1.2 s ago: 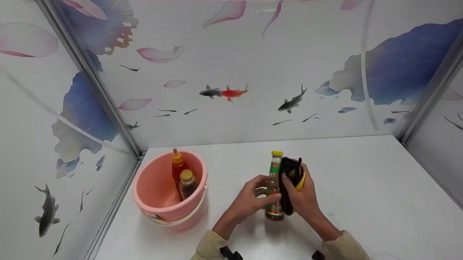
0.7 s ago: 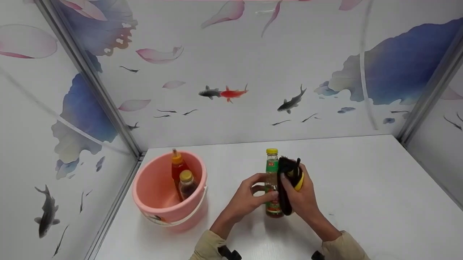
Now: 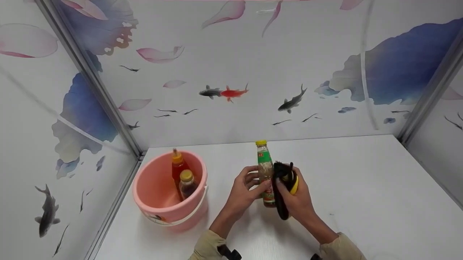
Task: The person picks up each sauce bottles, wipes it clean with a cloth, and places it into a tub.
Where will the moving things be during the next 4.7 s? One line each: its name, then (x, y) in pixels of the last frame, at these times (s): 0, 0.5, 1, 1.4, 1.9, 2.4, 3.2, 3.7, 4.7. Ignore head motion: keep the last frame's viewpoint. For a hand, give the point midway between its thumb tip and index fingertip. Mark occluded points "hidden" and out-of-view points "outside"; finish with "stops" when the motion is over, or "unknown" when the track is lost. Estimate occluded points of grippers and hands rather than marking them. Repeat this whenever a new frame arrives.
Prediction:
green-labeled sauce bottle with yellow cap: (266, 175) (272, 185) (275, 187) (271, 180) (265, 173) (270, 180) (272, 181) (261, 168) (161, 142)
left hand: (269, 174) (278, 185) (280, 185) (273, 178) (267, 171) (273, 178) (275, 179) (263, 167) (169, 146)
right hand: (281, 174) (285, 171) (287, 171) (284, 172) (280, 175) (284, 173) (286, 171) (279, 176) (290, 180)

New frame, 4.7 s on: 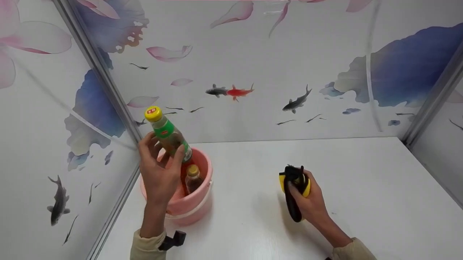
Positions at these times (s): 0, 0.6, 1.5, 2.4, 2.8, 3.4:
green-labeled sauce bottle with yellow cap: (170, 137) (175, 157) (181, 182) (177, 185) stops
black and yellow cloth: (294, 188) (294, 188) (297, 188) (306, 184) (306, 186) (307, 199)
left hand: (177, 141) (182, 155) (184, 164) (202, 155) (240, 166) (258, 178)
right hand: (293, 178) (293, 178) (296, 177) (305, 171) (304, 176) (303, 194)

